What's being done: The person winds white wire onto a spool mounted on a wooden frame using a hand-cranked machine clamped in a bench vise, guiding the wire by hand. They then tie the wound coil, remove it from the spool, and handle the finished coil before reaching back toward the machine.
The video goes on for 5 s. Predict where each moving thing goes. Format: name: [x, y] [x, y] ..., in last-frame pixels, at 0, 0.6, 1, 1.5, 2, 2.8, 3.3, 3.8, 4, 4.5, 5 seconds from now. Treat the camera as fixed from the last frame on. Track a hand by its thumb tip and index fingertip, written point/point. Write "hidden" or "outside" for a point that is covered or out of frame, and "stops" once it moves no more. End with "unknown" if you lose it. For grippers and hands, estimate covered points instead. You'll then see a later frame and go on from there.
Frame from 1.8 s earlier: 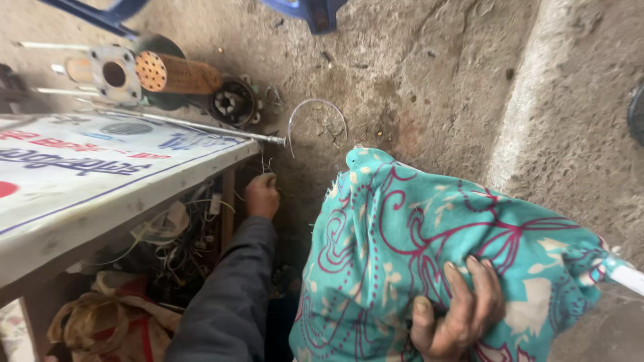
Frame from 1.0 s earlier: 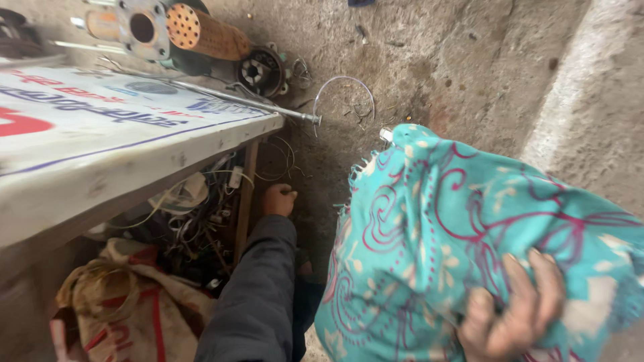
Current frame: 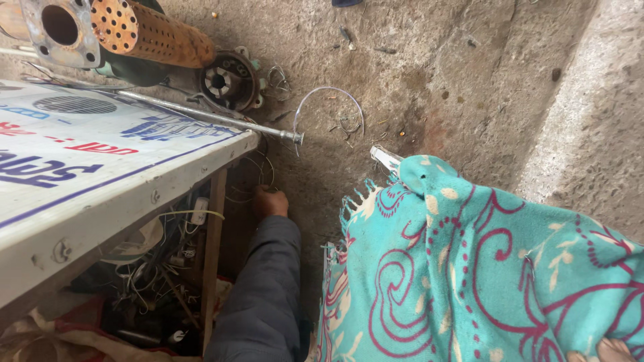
short piece of tie wire: [262, 171] [318, 301] hidden hidden hidden hidden hidden hidden hidden hidden hidden
left hand: [276, 173]/[262, 169] [303, 259]/[305, 233] unknown
right hand: [564, 315]/[584, 302] outside unknown

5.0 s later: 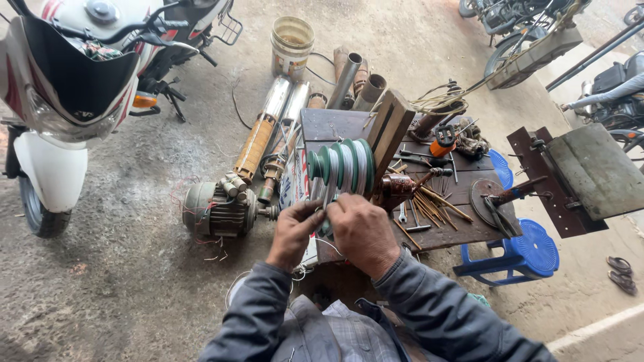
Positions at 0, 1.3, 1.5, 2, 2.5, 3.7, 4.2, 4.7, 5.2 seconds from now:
slotted wooden winding arm: [387, 136] [387, 136] [387, 136] [387, 136] [394, 155] stops
green stepped cone spool: [340, 163] [340, 163] [340, 163] [340, 163] [340, 174] [339, 174] stops
short piece of tie wire: [327, 243] [330, 230] [330, 230] [330, 230] [330, 230] hidden hidden hidden hidden
left hand: [322, 211]/[326, 202] [303, 206]/[302, 205] [316, 210]/[315, 197] [316, 204]/[318, 211] [291, 157]/[309, 162] [316, 169]/[315, 166] [285, 233]/[288, 229] [223, 217]/[222, 220] [288, 246]/[287, 239]
right hand: [333, 218]/[336, 216] [343, 225]/[349, 211] [348, 227]/[350, 214] [361, 234]/[357, 224] [347, 232]/[342, 227] [358, 237]/[355, 232] [362, 236]/[360, 233] [380, 227]/[376, 224] [445, 212]/[441, 210]

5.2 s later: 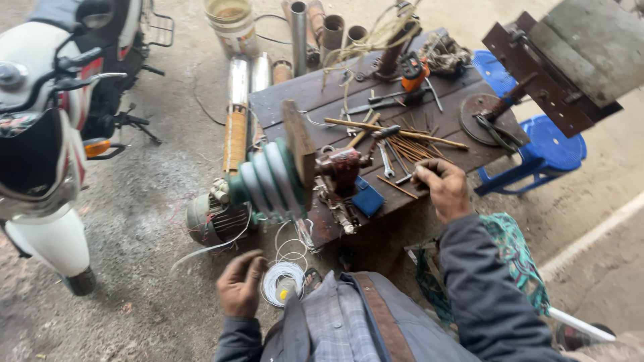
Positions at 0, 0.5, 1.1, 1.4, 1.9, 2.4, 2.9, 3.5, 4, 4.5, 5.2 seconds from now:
white wire coil: [272, 181] [261, 199] [256, 205] [255, 201] [269, 189] [276, 187] [282, 193] [287, 197] [288, 199] [286, 205] [275, 206]
slotted wooden winding arm: [300, 151] [308, 150] [299, 151] [296, 154] [299, 155] [305, 162] [312, 172] [317, 183] [332, 181] [336, 185] [319, 164]
green stepped cone spool: [264, 176] [244, 188] [231, 191] [232, 189] [254, 169] [260, 163] [265, 159] [267, 159] [271, 161] [271, 165] [258, 169]
green stepped cone spool: hidden [288, 213] [276, 215] [278, 213] [284, 219] [291, 218] [297, 227] [300, 233] [298, 237] [300, 249] [287, 255]
silver open-ended wrench: [385, 160] [385, 160] [378, 155] [393, 157] [372, 217] [329, 186] [339, 210] [352, 243] [384, 240] [402, 177] [382, 181]
left hand: [260, 256]/[258, 248] [263, 227]/[253, 198] [255, 206]/[250, 194] [283, 235]/[263, 205] [297, 243]/[293, 217] [304, 243]/[300, 221] [306, 254]/[301, 229] [307, 259]/[298, 234] [306, 262]/[301, 237] [309, 271]/[299, 241] [300, 277]/[290, 246]
right hand: [416, 164]/[412, 162] [381, 165]/[393, 167] [380, 163]/[390, 158] [397, 152]/[397, 155] [392, 217]/[388, 209] [332, 211]/[338, 200] [326, 192]/[326, 183] [368, 263]/[368, 250] [392, 236]/[389, 234] [400, 176]/[403, 160] [330, 234]/[328, 238]

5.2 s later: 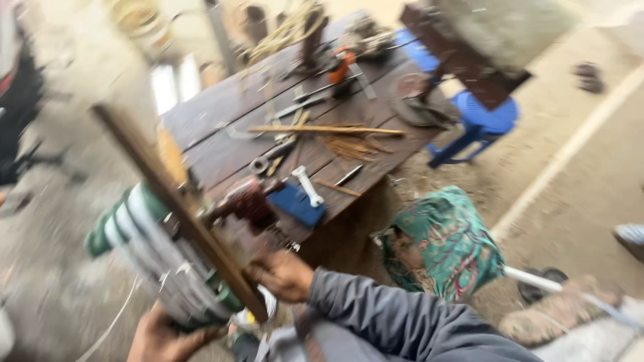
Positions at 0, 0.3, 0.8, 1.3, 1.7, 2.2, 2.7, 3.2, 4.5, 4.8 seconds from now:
white wire coil: [161, 259] [179, 243] [185, 244] [173, 250] [171, 251] [171, 252] [167, 254] [171, 252] stops
slotted wooden winding arm: [181, 211] [187, 198] [193, 213] [180, 204] [180, 206] [180, 207] [180, 205] [179, 204] [179, 204] [186, 206]
green stepped cone spool: [126, 221] [142, 205] [148, 208] [136, 213] [136, 212] [135, 213] [131, 215] [132, 215] [139, 214] [140, 213]
green stepped cone spool: [201, 304] [215, 284] [217, 287] [210, 290] stops
small metal nut: hidden hidden hidden hidden hidden [254, 269] [254, 271] [258, 270] hidden [305, 206]
left hand: [218, 327]/[205, 290] [227, 308]/[216, 280] [229, 315]/[221, 292] [229, 322]/[217, 292] [224, 322]/[215, 290] [222, 324]/[214, 292] [225, 325]/[215, 295] stops
right hand: [246, 270]/[250, 270] [248, 267]/[246, 265] [259, 250]/[252, 245] [259, 259]/[245, 256] [252, 264]/[242, 260] [252, 280]/[249, 267] [255, 279]/[251, 266] [258, 273]/[256, 260] [282, 236]/[283, 233] [262, 309]/[254, 267]

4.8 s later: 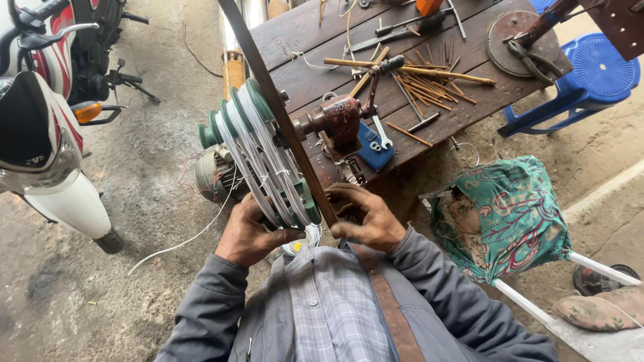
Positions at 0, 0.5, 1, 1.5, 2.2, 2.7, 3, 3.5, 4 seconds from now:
white wire coil: [262, 161] [254, 158] [251, 161] [257, 160] [260, 160] [260, 158] [258, 151] [242, 152] [223, 137]
green stepped cone spool: [234, 117] [229, 114] [228, 117] [236, 113] [236, 111] [228, 105] stops
green stepped cone spool: [290, 206] [284, 204] [278, 207] [281, 205] [276, 205] [278, 206] [278, 198] [265, 202] [259, 181]
left hand: [300, 237]/[295, 210] [295, 236]/[288, 211] [287, 238]/[284, 213] [286, 238]/[285, 208] [280, 243]/[280, 213] [280, 237]/[279, 201] [282, 231]/[276, 196] [257, 233]/[265, 193] [253, 210]/[258, 177]
right hand: [333, 229]/[328, 191] [327, 237]/[324, 191] [329, 239]/[324, 194] [332, 234]/[326, 196] [332, 223]/[330, 186] [279, 175]/[275, 166] [279, 166]/[271, 160] [253, 159]/[240, 154] [227, 139]/[218, 143]

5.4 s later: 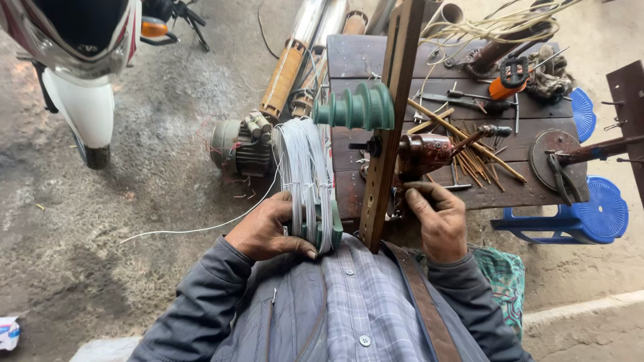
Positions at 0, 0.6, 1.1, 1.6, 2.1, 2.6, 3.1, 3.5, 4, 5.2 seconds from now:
white wire coil: [305, 181] [324, 192] [311, 194] [301, 185] [296, 192] [316, 187] [305, 191] [310, 190] [303, 187] [284, 191]
slotted wooden winding arm: [390, 126] [389, 123] [380, 128] [365, 154] [372, 157] [380, 147] [381, 130] [366, 126] stops
green stepped cone spool: [355, 108] [358, 104] [350, 108] [333, 119] [340, 117] [353, 110] [354, 99] [348, 106] stops
green stepped cone spool: [320, 226] [341, 236] [328, 240] [320, 226] [314, 231] [337, 231] [327, 238] [329, 240] [328, 239] hidden
left hand: [311, 257]/[317, 222] [335, 266]/[335, 230] [323, 267]/[325, 229] [315, 255]/[316, 221] [314, 260]/[315, 225] [331, 267]/[333, 229] [321, 272]/[325, 231] [325, 273]/[330, 230] [309, 217]/[316, 221] [326, 248]/[319, 213]
right hand: [407, 196]/[402, 188] [392, 227]/[393, 201] [384, 230]/[401, 196] [387, 203]/[401, 162] [403, 194]/[401, 172] [397, 203]/[401, 185] [376, 212]/[381, 192] [346, 205]/[341, 191] [329, 208]/[308, 190] [316, 231]/[301, 192]

